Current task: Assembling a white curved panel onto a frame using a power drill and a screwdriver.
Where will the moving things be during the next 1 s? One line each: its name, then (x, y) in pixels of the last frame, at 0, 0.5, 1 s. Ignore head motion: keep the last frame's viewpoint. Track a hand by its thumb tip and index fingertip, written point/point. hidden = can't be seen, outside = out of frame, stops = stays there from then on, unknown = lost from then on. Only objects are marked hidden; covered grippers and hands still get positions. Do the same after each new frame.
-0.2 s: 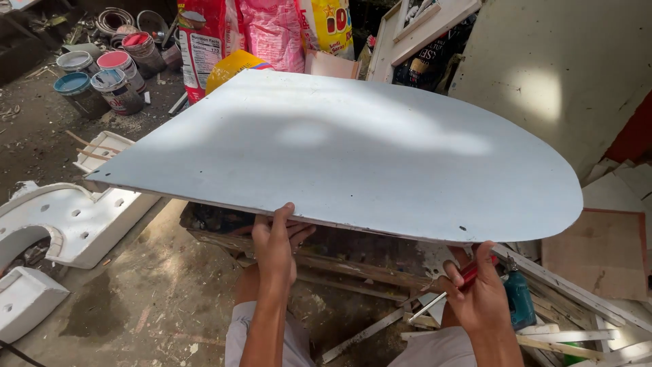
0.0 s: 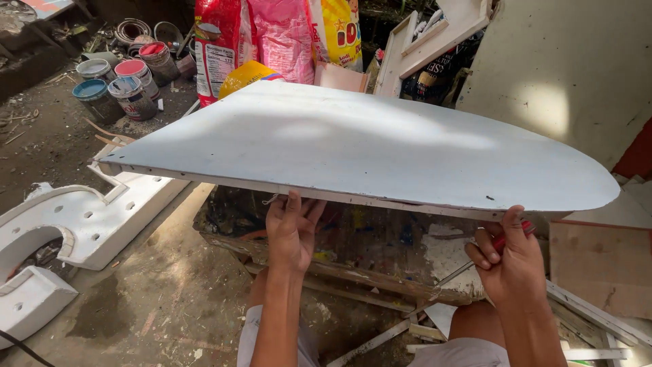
white curved panel with frame: (351, 148) (338, 132) (333, 116)
red-handled screwdriver: (487, 253) (502, 226) (510, 200)
left hand: (293, 193)/(291, 207) (295, 149)/(290, 150) (285, 132)/(294, 139)
right hand: (518, 206)/(510, 239) (532, 171)/(522, 198) (540, 137)/(533, 165)

